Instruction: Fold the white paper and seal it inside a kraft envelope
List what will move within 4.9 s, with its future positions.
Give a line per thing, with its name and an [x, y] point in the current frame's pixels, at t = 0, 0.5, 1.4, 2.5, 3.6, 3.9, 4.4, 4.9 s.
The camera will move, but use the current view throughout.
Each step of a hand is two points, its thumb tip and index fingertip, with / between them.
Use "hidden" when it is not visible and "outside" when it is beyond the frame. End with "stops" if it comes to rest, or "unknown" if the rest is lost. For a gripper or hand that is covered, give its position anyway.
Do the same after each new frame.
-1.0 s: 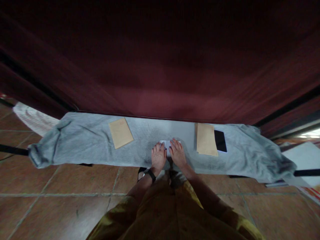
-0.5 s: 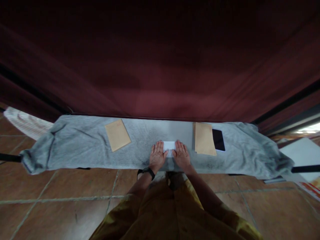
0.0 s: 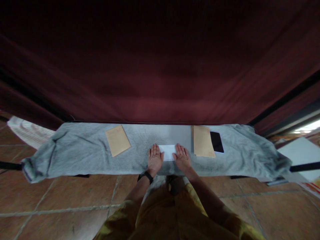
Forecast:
kraft envelope: [118, 141] [118, 141] [118, 141] hidden [158, 161] [158, 158] [159, 158] [161, 160]
right hand: [174, 154]/[176, 146] [171, 162]/[171, 152] [179, 155]/[180, 147] [174, 159]/[176, 149] [176, 164]/[171, 161] [180, 159]/[177, 154] [177, 163]/[175, 161] [166, 163]/[163, 156]

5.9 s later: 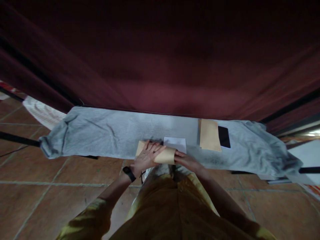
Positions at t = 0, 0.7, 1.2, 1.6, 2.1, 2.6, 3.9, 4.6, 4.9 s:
folded white paper: [175, 145] [175, 145] [173, 143] [187, 136] [177, 144] [174, 145] [182, 144] [181, 145] [181, 147]
kraft envelope: [156, 153] [143, 143] [144, 142] [145, 140] stops
left hand: [158, 162]/[165, 147] [147, 153]/[148, 134] [148, 152]/[149, 134] [148, 151]/[152, 133] [157, 150]/[161, 139] [174, 161]/[177, 154] [179, 148]/[176, 140] [178, 151]/[179, 141] [177, 154]/[174, 144]

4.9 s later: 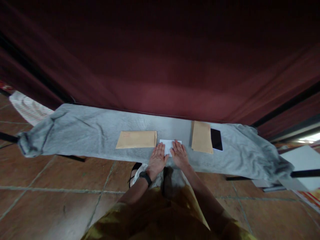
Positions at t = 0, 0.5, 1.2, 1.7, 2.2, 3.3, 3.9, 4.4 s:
left hand: [167, 155]/[165, 145] [164, 155]/[162, 144] [172, 158]/[173, 149] [172, 153]/[173, 143] [175, 156]/[175, 147] [147, 150]/[149, 132] [148, 151]/[149, 132] [148, 157]/[152, 136]
right hand: [173, 150]/[173, 143] [178, 140]/[175, 140] [177, 154]/[174, 154] [174, 150]/[172, 144] [177, 152]/[178, 144] [176, 146]/[176, 140] [154, 140]/[152, 138] [154, 146]/[152, 144]

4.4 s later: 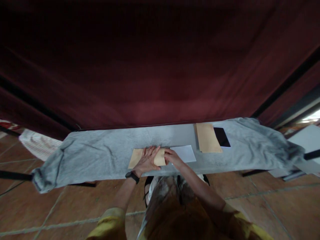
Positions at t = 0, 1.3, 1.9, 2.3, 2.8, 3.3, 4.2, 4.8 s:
folded white paper: [183, 154] [181, 155] [178, 156] [175, 155] [175, 157] [178, 153] hidden hidden
kraft envelope: [147, 158] [149, 158] [148, 157] [150, 157] [159, 155] [161, 155] [169, 147] [164, 146]
left hand: [160, 169]/[159, 147] [160, 168]/[158, 146] [160, 168]/[158, 146] [162, 169]/[160, 146] [169, 169]/[170, 145] [169, 168]/[171, 146] [172, 161]/[164, 154] [160, 164]/[161, 157]
right hand: [164, 156]/[161, 155] [190, 156]/[189, 156] [185, 158]/[184, 160] [181, 155]/[181, 159] [174, 155]/[172, 158] [178, 157]/[179, 150] [176, 158]/[176, 155] [180, 159]/[177, 155]

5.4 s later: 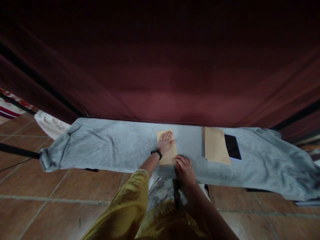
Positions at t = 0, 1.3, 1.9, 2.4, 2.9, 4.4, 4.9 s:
left hand: [175, 141]/[173, 134] [171, 168]/[174, 163] [170, 166]/[173, 163] [169, 164]/[172, 162] [168, 165]/[172, 160] [169, 170]/[169, 159] [163, 160]/[159, 150]
right hand: [178, 163]/[174, 160] [170, 158]/[165, 153] [167, 145]/[165, 139] [178, 159]/[173, 154] [173, 173]/[171, 164] [175, 172]/[172, 162] [172, 169]/[171, 160]

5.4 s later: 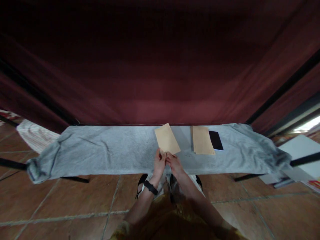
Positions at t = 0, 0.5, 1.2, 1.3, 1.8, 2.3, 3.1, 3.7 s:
left hand: [165, 152]/[161, 147] [160, 158]/[159, 151] [172, 144]/[171, 137] [172, 142]/[171, 135] [172, 156]/[173, 148] [171, 170]/[172, 161] stops
right hand: [168, 152]/[165, 157] [170, 160]/[166, 161] [171, 166]/[168, 158] [171, 166]/[168, 158] [172, 165]/[169, 159] [168, 153]/[165, 148] [157, 145]/[155, 140] [163, 150]/[160, 144]

